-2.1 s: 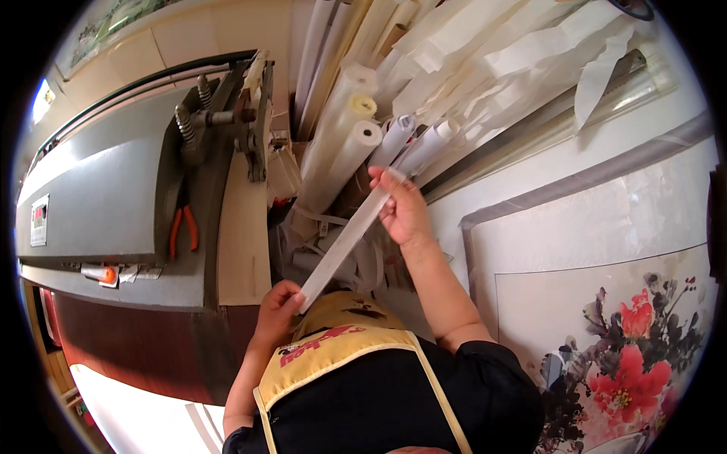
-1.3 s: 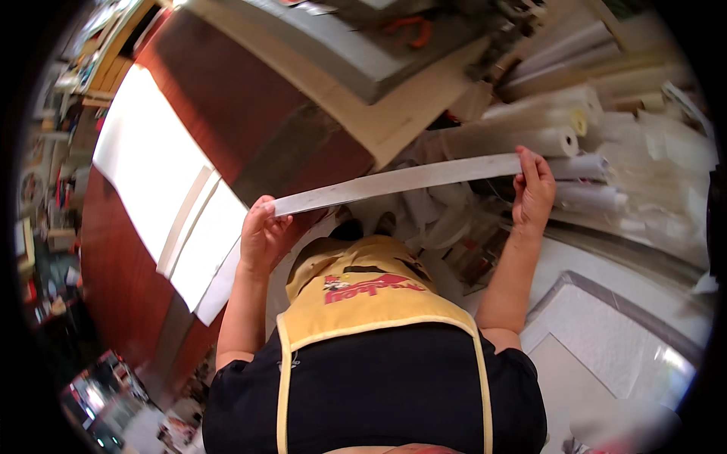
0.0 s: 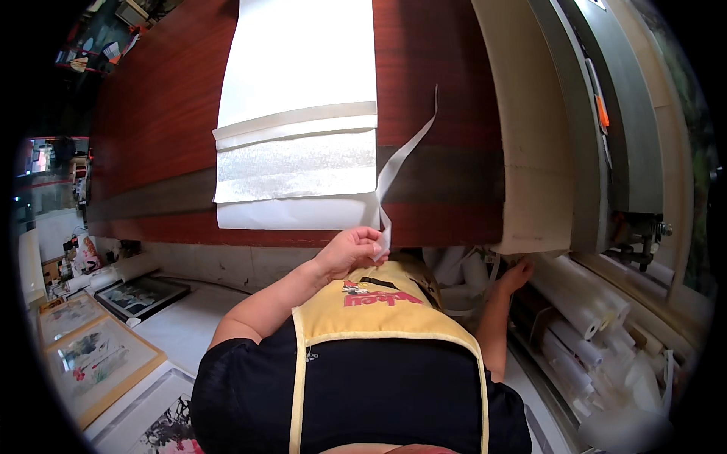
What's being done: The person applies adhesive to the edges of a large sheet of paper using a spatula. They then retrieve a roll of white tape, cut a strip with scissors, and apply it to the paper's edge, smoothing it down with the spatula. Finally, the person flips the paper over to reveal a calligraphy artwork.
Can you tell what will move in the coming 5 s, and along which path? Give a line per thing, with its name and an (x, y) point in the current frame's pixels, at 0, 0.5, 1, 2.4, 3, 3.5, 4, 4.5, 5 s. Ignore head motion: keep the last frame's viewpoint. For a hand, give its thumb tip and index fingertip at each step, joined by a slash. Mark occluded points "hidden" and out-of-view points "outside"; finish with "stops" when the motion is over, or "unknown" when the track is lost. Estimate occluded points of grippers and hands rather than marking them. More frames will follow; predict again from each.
long white tape strip: (390, 170) (435, 182) (436, 181) (133, 149) (175, 190) (180, 192) (202, 183) (220, 186) (233, 184)
large metal scissors: hidden hidden hidden (303, 221) (246, 228) (236, 191) (248, 184) (254, 190) (276, 197)
left hand: (380, 246)/(384, 241) (410, 246)/(412, 242) (405, 241)/(402, 231) (129, 155)/(123, 144) (208, 210)/(190, 193) (218, 217)/(193, 195) (241, 223)/(233, 198) (223, 193)/(222, 180) (214, 180)/(211, 171)
right hand: (526, 257)/(524, 255) (510, 209)/(504, 207) (506, 211)/(501, 210) (313, 267)/(317, 251) (245, 253)/(269, 244) (237, 234)/(252, 219) (246, 227)/(258, 213) (257, 237)/(265, 223) (273, 238)/(286, 227)

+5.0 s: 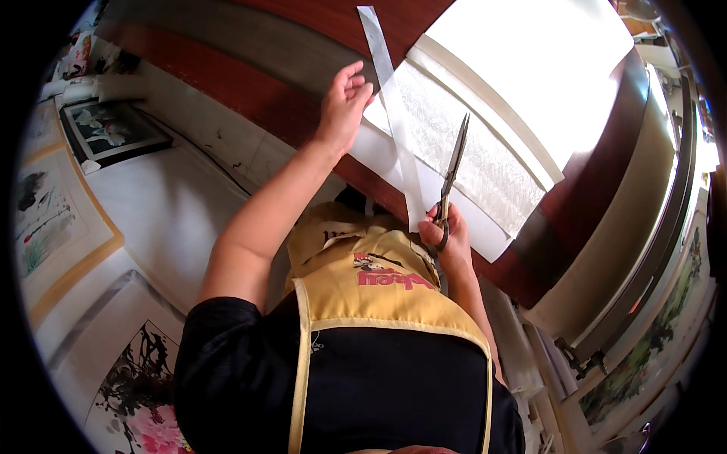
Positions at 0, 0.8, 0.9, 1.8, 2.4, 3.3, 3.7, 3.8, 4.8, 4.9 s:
long white tape strip: (395, 113) (397, 136) (398, 137) (399, 145) (398, 149) (391, 153) (370, 139) (363, 144) (345, 140) (345, 138)
large metal scissors: (450, 182) (462, 213) (460, 219) (441, 207) (437, 208) (428, 204) (423, 217) (422, 217) (420, 221) (418, 221)
left hand: (368, 84)/(359, 65) (417, 211)/(415, 215) (418, 212)/(417, 216) (394, 139)/(392, 122) (404, 168)/(397, 125) (399, 170)/(386, 111) (359, 107)/(333, 65) (356, 109)/(332, 68) (318, 104)/(302, 59) (315, 100)/(295, 54)
right hand: (422, 224)/(433, 214) (438, 249)/(444, 240) (441, 260)/(448, 250) (420, 251)/(430, 241) (418, 252)/(427, 240) (411, 247)/(421, 238) (413, 258)/(424, 248) stops

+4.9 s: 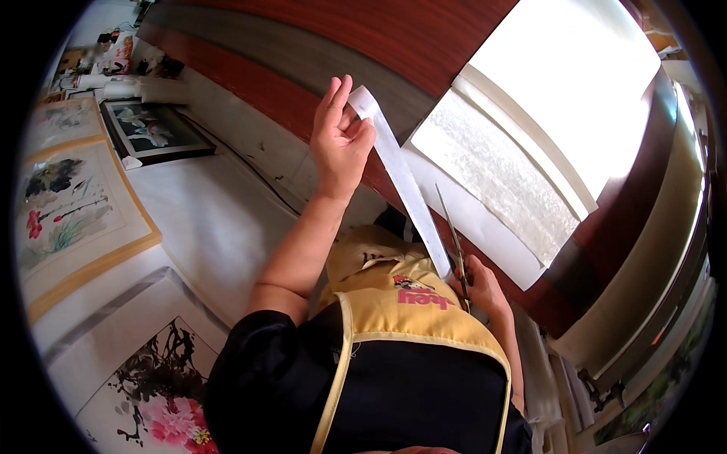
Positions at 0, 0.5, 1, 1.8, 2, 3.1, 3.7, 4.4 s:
long white tape strip: (393, 162) (385, 162) (425, 181) (510, 256) (475, 246) (480, 236) (509, 87) (514, 133)
large metal scissors: (457, 246) (456, 248) (506, 246) (521, 316) hidden hidden hidden hidden
left hand: (367, 124)/(348, 79) (349, 113)/(294, 71) (459, 272)/(499, 232) (504, 261)/(501, 259) (487, 269)/(479, 267) (504, 252)/(499, 250) (573, 127)/(564, 126) (566, 190)/(558, 186)
right hand: (451, 283)/(463, 273) (453, 288)/(465, 274) (474, 282)/(481, 276) (529, 321)/(528, 312) (543, 304)/(543, 294) (533, 295)/(529, 289) (518, 331)/(515, 326) (572, 314)/(574, 310)

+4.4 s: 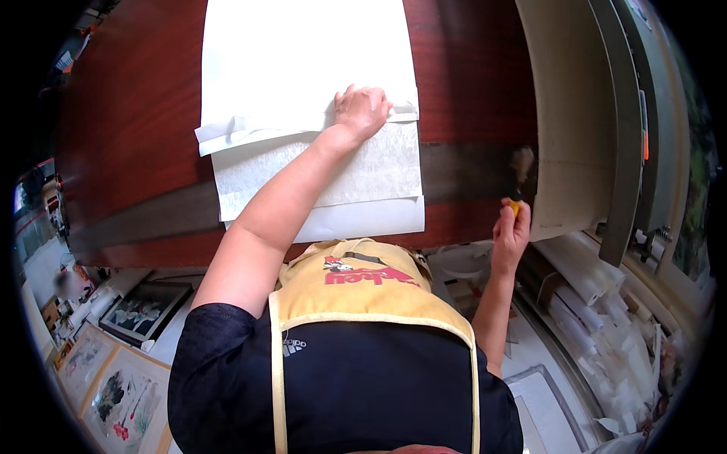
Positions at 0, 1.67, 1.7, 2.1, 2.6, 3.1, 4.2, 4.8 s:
long white tape strip: (290, 123) (250, 133) (250, 133) (249, 128) (254, 129) (154, 203) (186, 137) (210, 141)
yellow-handled spatula iron: (519, 187) (425, 120) (425, 119) (383, 122) (367, 123) (410, 121) (491, 129) (345, 127)
left hand: (387, 105)/(380, 109) (319, 112)/(305, 120) (319, 112)/(305, 120) (322, 112)/(307, 121) (318, 149)/(315, 156) (191, 162)/(194, 160) (152, 148)/(157, 146) (256, 120)/(254, 123)
right hand: (506, 207)/(506, 201) (439, 134)/(446, 133) (439, 134)/(446, 133) (398, 132)/(406, 130) (381, 138)/(387, 133) (421, 134)/(429, 132) (497, 146)/(500, 149) (358, 145)/(365, 142)

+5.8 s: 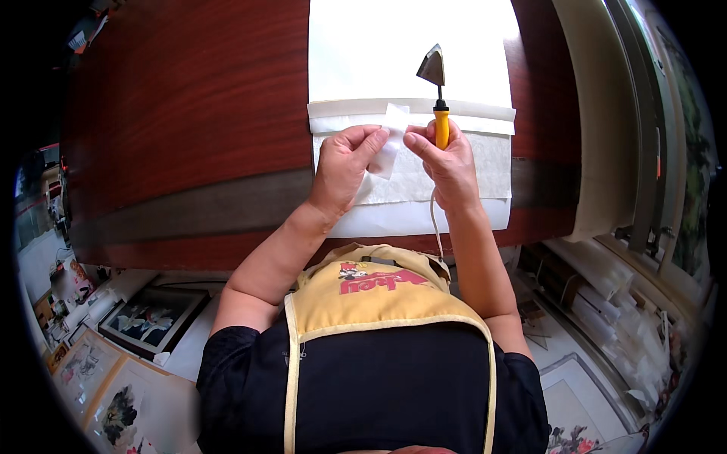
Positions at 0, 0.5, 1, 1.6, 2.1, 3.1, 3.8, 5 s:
long white tape strip: (386, 153) (403, 189) (444, 244) (462, 293) (455, 267) (339, 220) (302, 177) (291, 161)
yellow-handled spatula iron: (440, 96) (479, 122) (538, 269) (510, 266) (495, 249) (390, 155) (427, 126) (384, 134)
left hand: (383, 135)/(391, 133) (401, 161)/(409, 164) (448, 198)/(446, 201) (468, 256)/(463, 254) (451, 208)/(453, 207) (351, 191)/(363, 195) (345, 107)/(339, 112) (312, 111)/(309, 95)
right hand: (407, 134)/(427, 131) (444, 154)/(462, 154) (512, 272)/(519, 278) (471, 283)/(482, 284) (487, 271)/(468, 270) (370, 215)/(391, 196) (412, 153)/(420, 157) (395, 148)/(403, 147)

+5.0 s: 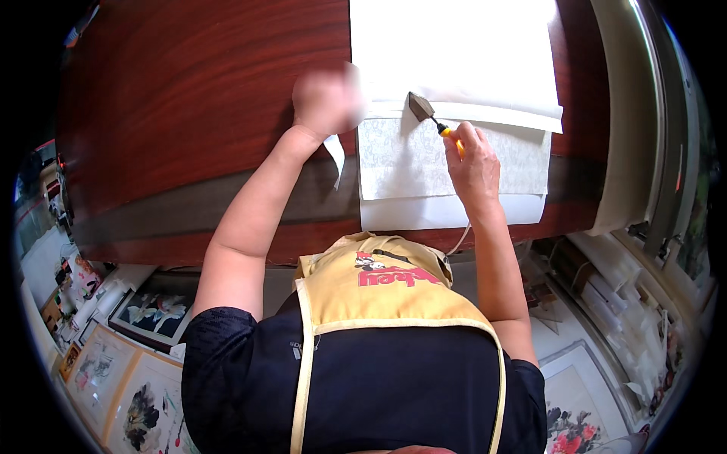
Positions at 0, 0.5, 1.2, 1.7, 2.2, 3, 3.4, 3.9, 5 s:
long white tape strip: (334, 148) (327, 149) (325, 144) (228, 96) (228, 96) (228, 96) (228, 96) (228, 96) (233, 90)
yellow-handled spatula iron: (437, 124) (390, 120) (380, 118) (419, 119) (413, 121) (456, 130) (559, 142) (577, 178) (580, 191)
textured white sheet: (441, 163) (441, 163) (441, 163) (441, 163) (441, 163) (441, 163) (441, 163) (489, 181) (449, 141)
left hand: (354, 91)/(350, 73) (345, 88)/(338, 87) (345, 114)/(339, 113) (333, 86)/(357, 58) (346, 84)/(369, 64) (358, 147)/(376, 114) (366, 142)/(373, 110) (438, 184)/(452, 166) (238, 97)/(216, 83)
right hand: (448, 139)/(457, 139) (404, 136)/(412, 132) (390, 141)/(396, 134) (431, 138)/(437, 134) (432, 135)/(438, 133) (468, 149)/(474, 148) (565, 155)/(568, 160) (582, 190)/(591, 189) (509, 171)/(540, 148)

